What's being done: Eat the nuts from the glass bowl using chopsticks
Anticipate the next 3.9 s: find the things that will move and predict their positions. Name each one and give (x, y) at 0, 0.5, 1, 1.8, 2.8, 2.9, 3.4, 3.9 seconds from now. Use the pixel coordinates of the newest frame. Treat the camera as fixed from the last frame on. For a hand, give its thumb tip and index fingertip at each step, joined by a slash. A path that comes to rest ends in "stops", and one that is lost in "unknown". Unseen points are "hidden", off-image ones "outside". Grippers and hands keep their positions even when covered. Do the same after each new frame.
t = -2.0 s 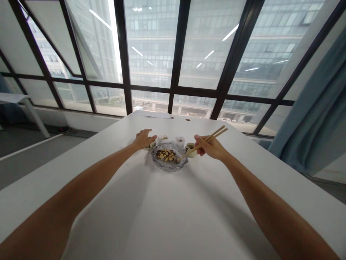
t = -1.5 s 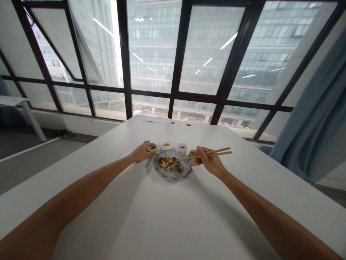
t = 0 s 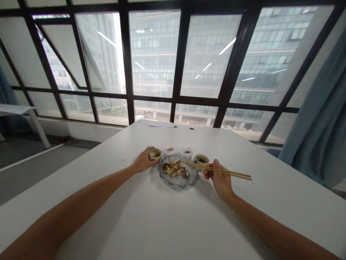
pair of wooden chopsticks: (216, 170) (217, 172) (216, 168) (221, 175) (209, 169) (210, 169) (204, 164) (207, 163)
right hand: (216, 159)/(208, 167) (214, 161)/(206, 168) (219, 158)/(210, 166) (215, 164)/(209, 171) (197, 161)/(196, 171) (197, 161)/(196, 171) (196, 157)/(194, 166) (204, 154)/(200, 163)

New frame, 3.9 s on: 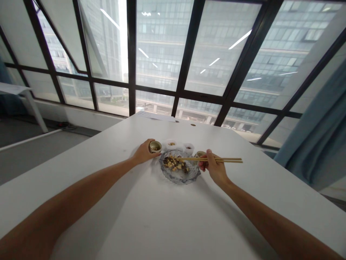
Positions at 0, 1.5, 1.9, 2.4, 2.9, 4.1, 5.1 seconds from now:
pair of wooden chopsticks: (209, 160) (203, 160) (213, 165) (213, 166) (186, 148) (214, 160) (224, 152)
left hand: (161, 153)/(155, 142) (160, 154)/(156, 142) (159, 156)/(157, 142) (160, 152)/(154, 140) (160, 155)/(156, 141) (161, 152)/(155, 142) (174, 147)/(173, 136)
right hand: (208, 151)/(201, 160) (194, 151)/(192, 162) (212, 154)/(205, 161) (215, 155)/(208, 163) (179, 142)/(176, 150) (213, 149)/(205, 158) (226, 141)/(214, 148)

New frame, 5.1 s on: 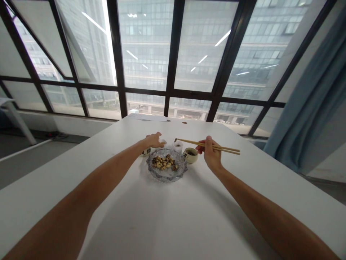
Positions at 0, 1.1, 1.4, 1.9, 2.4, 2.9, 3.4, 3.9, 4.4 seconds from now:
pair of wooden chopsticks: (208, 146) (211, 145) (192, 156) (194, 154) (194, 155) (194, 157) (192, 159) (192, 161) (194, 156)
left hand: (165, 146)/(163, 136) (168, 141)/(168, 136) (147, 140)/(146, 137) (146, 143)/(143, 141) (148, 144)/(144, 142) stops
right hand: (209, 136)/(200, 143) (201, 135)/(196, 149) (180, 150)/(181, 160) (185, 147)/(186, 155) (186, 148)/(185, 157) (185, 149)/(184, 156) (183, 151)/(182, 161) (181, 154)/(184, 165) (189, 147)/(185, 156)

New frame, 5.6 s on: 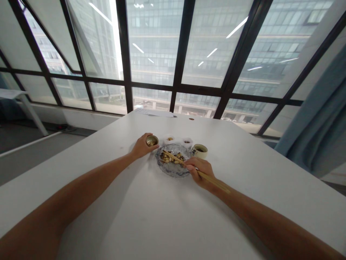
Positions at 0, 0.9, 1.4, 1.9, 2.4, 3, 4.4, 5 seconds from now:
pair of wooden chopsticks: (197, 172) (221, 142) (218, 144) (218, 144) (204, 152) (203, 153) (201, 154) (200, 157)
left hand: (158, 145)/(153, 136) (177, 141)/(175, 131) (186, 147)/(187, 133) (177, 139)/(175, 133) (156, 137)/(154, 133) (156, 139)/(152, 135) stops
right hand: (188, 165)/(184, 167) (218, 132)/(209, 139) (214, 135)/(207, 142) (207, 135)/(202, 146) (190, 147)/(193, 158) (190, 146)/(193, 157) (189, 149)/(192, 159) (187, 151)/(189, 158)

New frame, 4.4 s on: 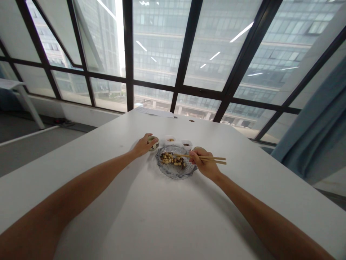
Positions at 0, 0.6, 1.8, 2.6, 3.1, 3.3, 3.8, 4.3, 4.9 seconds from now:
pair of wooden chopsticks: (202, 157) (200, 160) (200, 162) (220, 160) (233, 163) (239, 158) (201, 156) (207, 151) (208, 150)
left hand: (156, 139)/(153, 135) (156, 139)/(153, 136) (157, 140)/(153, 135) (158, 149)/(154, 136) stops
right hand: (190, 151)/(191, 162) (188, 153)/(189, 161) (189, 157)/(188, 161) (211, 152)/(206, 155) (225, 155)/(223, 161) (228, 148)/(221, 155) (184, 151)/(186, 162) (207, 140)/(200, 150) (210, 139)/(200, 148)

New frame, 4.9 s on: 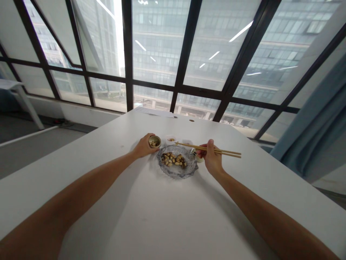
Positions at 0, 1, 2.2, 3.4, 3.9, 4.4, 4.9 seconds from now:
pair of wooden chopsticks: (209, 149) (204, 140) (202, 152) (213, 162) (210, 176) (216, 161) (228, 153)
left hand: (158, 149)/(155, 136) (171, 144)/(173, 130) (158, 144)/(151, 135) (157, 146)/(151, 136) (158, 146)/(152, 136) (156, 145)/(149, 136) (187, 146)/(186, 134)
right hand: (211, 139)/(201, 147) (202, 129)/(195, 138) (189, 148)/(196, 158) (212, 153)/(204, 158) (200, 169)/(196, 170) (217, 151)/(207, 157) (229, 143)/(218, 149)

